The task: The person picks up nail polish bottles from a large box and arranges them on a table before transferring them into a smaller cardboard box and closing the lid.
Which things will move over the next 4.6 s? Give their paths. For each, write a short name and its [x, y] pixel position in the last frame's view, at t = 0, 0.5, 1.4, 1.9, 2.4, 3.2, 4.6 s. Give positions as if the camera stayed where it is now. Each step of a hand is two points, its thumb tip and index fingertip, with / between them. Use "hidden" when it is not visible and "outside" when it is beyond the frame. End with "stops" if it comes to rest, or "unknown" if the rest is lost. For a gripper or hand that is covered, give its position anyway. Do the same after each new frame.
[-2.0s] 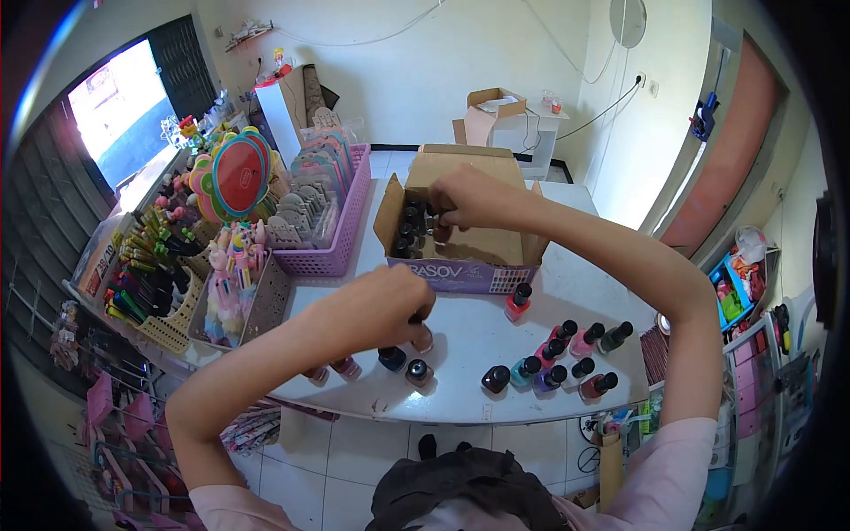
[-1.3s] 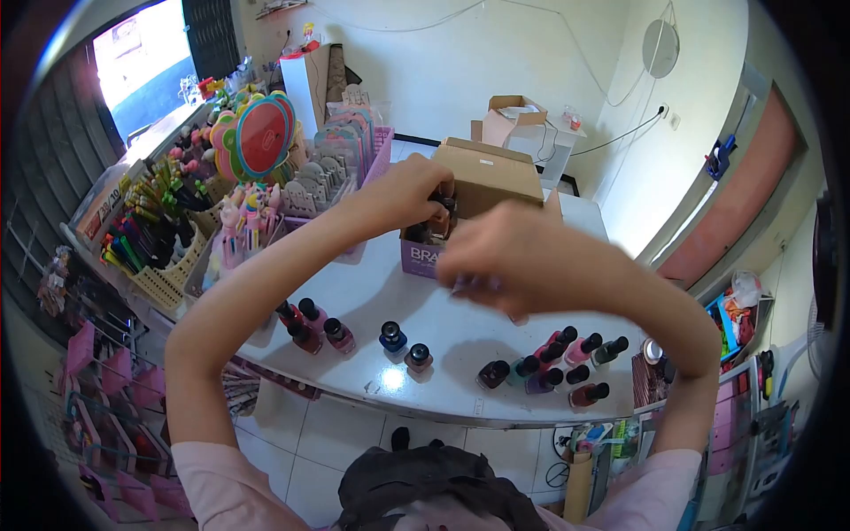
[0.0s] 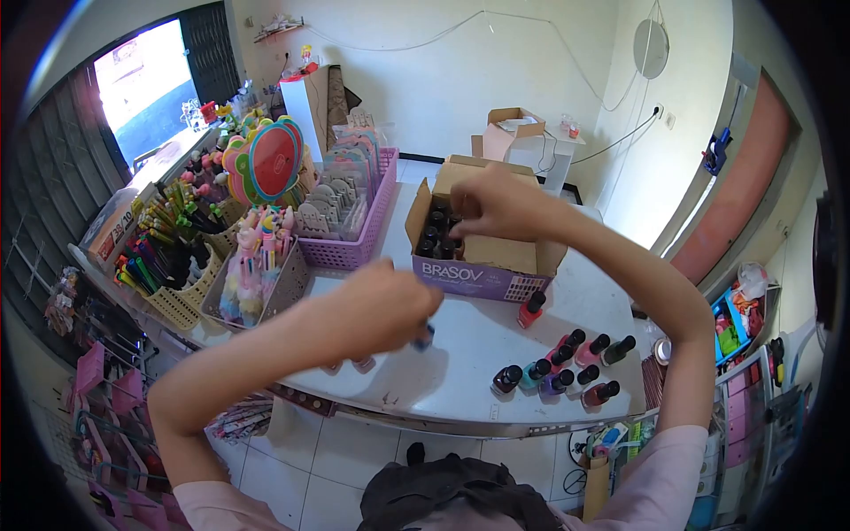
dark blue nail polish bottle: [422, 335] [487, 208] [474, 230] [483, 230] hidden hidden hidden
coral red nail polish bottle: [531, 309] [533, 312] [525, 304] [516, 222] [470, 234] hidden [468, 245]
mauve nail polish bottle: [363, 361] [363, 361] [363, 361] [363, 361] [365, 353] [474, 240] hidden
dark maroon nail polish bottle: [506, 380] [506, 380] [506, 380] [506, 380] [506, 380] hidden [482, 244]
left hand: [419, 334]/[412, 316] [487, 206]/[483, 189] [475, 225]/[470, 198] [409, 262]/[396, 241] [350, 357]/[356, 342] [474, 232]/[478, 217] [311, 353]/[320, 315]
right hand: [463, 235]/[465, 217] [562, 318]/[558, 306] [543, 299]/[524, 281] [537, 225]/[528, 205] [484, 236]/[469, 225] [517, 389]/[508, 381] [490, 250]/[476, 233]

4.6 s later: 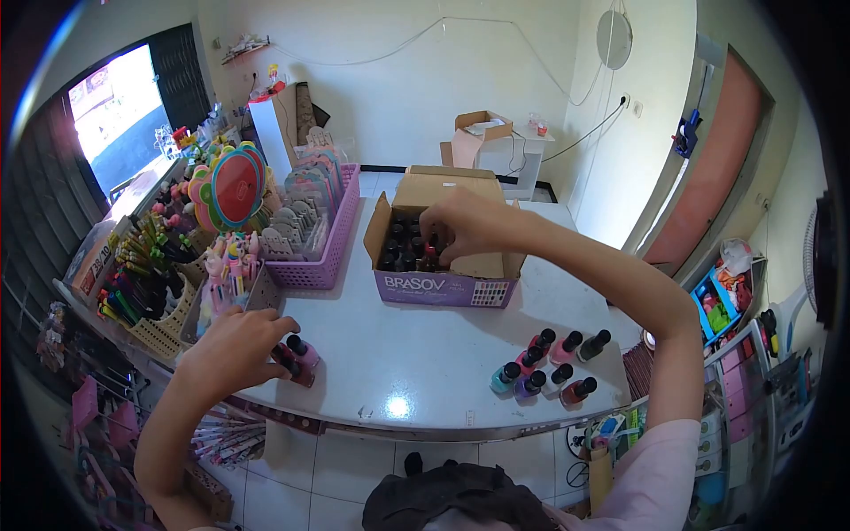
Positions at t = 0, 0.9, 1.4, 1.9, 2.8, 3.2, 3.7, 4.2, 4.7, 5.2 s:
lilac nail polish bottle: [303, 350] [307, 352] [306, 351] [305, 353] [335, 264] [455, 218] [454, 241] [442, 233] hidden hidden
teal nail polish bottle: [505, 378] [505, 378] [505, 378] [505, 378] [505, 378] [505, 378] [501, 381] [502, 338] [457, 247] [454, 245]
left hand: [282, 373]/[288, 336] [290, 350]/[291, 339] [288, 348]/[293, 337] [290, 349]/[294, 337] [323, 258]/[329, 248] [452, 207]/[459, 202] [453, 226]/[454, 222] [363, 238]/[370, 223] [275, 368]/[286, 360] [296, 367]/[290, 366]
right hand: [450, 258]/[435, 242] [456, 262]/[458, 246] [451, 258]/[448, 256] [452, 248]/[446, 241] [425, 242]/[413, 229] [511, 220]/[498, 208] [515, 387]/[507, 369] [523, 326]/[513, 319] [473, 239]/[455, 236] [469, 233]/[451, 225]

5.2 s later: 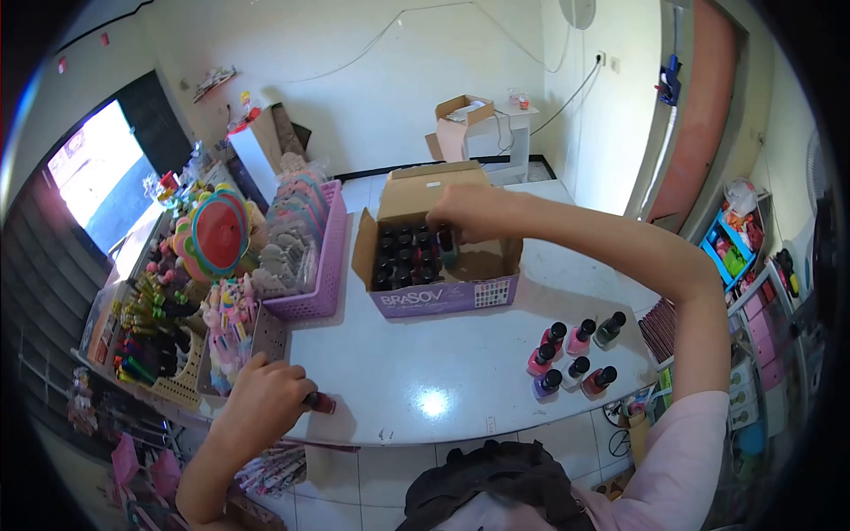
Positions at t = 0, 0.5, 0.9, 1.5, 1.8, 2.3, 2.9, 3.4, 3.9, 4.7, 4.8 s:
rust brown nail polish bottle: [319, 402] [250, 394] [257, 414] [418, 260] [434, 257] [449, 264] [447, 263] hidden hidden hidden hidden
red nail polish bottle: [288, 392] [288, 392] [287, 384] [460, 255] [448, 253] hidden hidden hidden hidden hidden hidden
hot pink nail polish bottle: [541, 360] [541, 360] [541, 360] [541, 360] [541, 360] [538, 360] [531, 341] [471, 229] [466, 237] hidden hidden
crimson nail polish bottle: [552, 337] [552, 337] [552, 337] [552, 337] [552, 337] [552, 337] [552, 337] [552, 337] [555, 337] [465, 231] [464, 233]
left hand: [309, 402]/[303, 402] [237, 414]/[229, 387] [242, 426]/[239, 405] [398, 269]/[402, 252] [419, 255]/[421, 238] [438, 273]/[436, 261] [422, 265]/[426, 253] [455, 222]/[448, 211] [556, 332]/[551, 307] [453, 215]/[454, 204] [454, 221]/[455, 213]
right hand: [459, 233]/[439, 229] [303, 376]/[274, 363] [292, 380]/[282, 367] [461, 242]/[454, 229] [443, 257]/[436, 245] [552, 349]/[532, 336] [544, 331]/[538, 327] [468, 225]/[448, 207] [464, 221]/[460, 203] [594, 339]/[586, 320] [592, 338]/[585, 321]

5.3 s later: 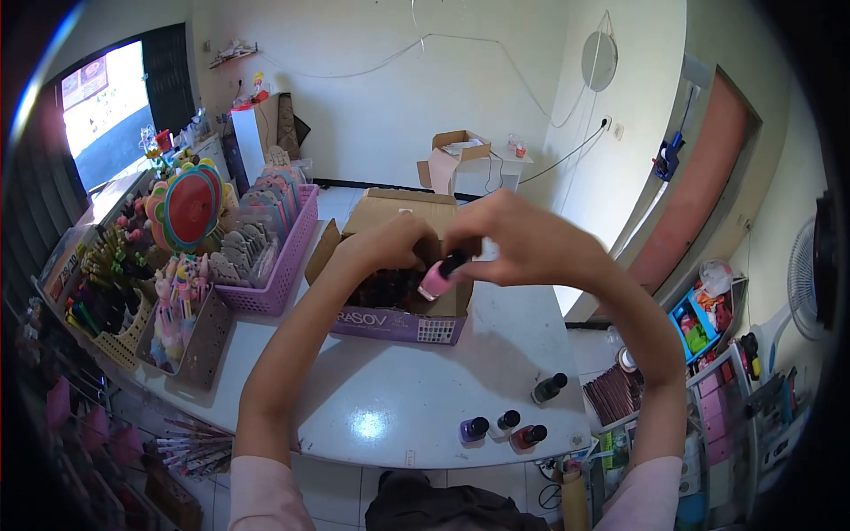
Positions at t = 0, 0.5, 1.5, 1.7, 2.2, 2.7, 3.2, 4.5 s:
light pink nail polish bottle: [440, 276] [422, 290] hidden hidden hidden hidden hidden hidden
dark green nail polish bottle: [549, 388] [549, 388] [441, 275] [423, 289] hidden hidden hidden hidden
purple nail polish bottle: [473, 430] [473, 430] [435, 381] [424, 366] [431, 237] [444, 262] hidden hidden
white nail polish bottle: [505, 425] [505, 425] [505, 425] [505, 425] [505, 425] [483, 352] [454, 265] [445, 274]
brick red nail polish bottle: [527, 437] [527, 437] [527, 437] [527, 437] [527, 437] [527, 437] [527, 437] [499, 391]
left hand: [418, 264]/[427, 252] [406, 245]/[412, 234] [455, 428]/[465, 419] [407, 368]/[412, 349] [424, 233]/[429, 218] [439, 255]/[442, 242] [432, 226]/[428, 218] [483, 390]/[489, 378]
right hand: [465, 277]/[454, 259] [437, 283]/[427, 274] [468, 272]/[450, 258] [436, 289]/[415, 285] [480, 311]/[470, 296] [513, 421]/[503, 409] [466, 269]/[460, 252] [449, 275]/[455, 255]

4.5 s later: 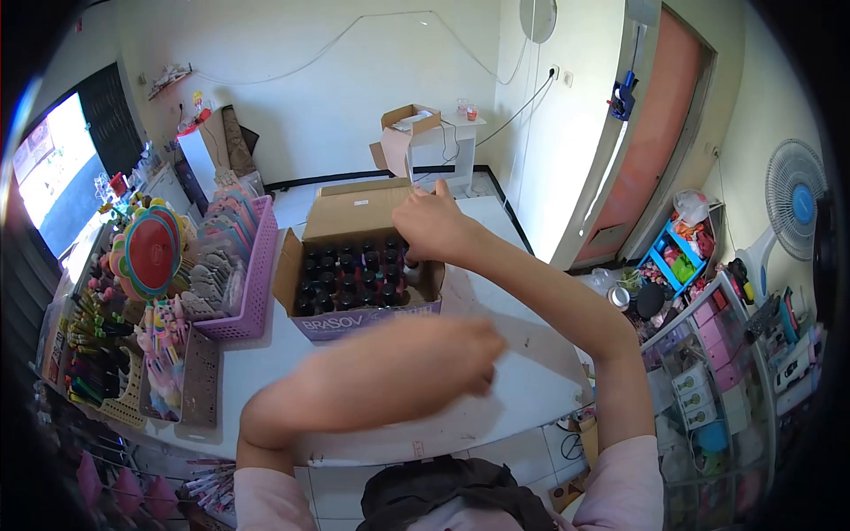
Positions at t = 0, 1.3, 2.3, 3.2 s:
purple BRASOV cardboard box: [364, 276] [360, 272] [359, 292] [369, 309]
left hand: [468, 376]/[472, 363] [295, 250]/[283, 231] [325, 301]/[322, 274] [317, 319]/[307, 304]
right hand: [416, 259]/[418, 238] [418, 247]/[432, 186] [415, 292]/[396, 285] [421, 265]/[402, 251]

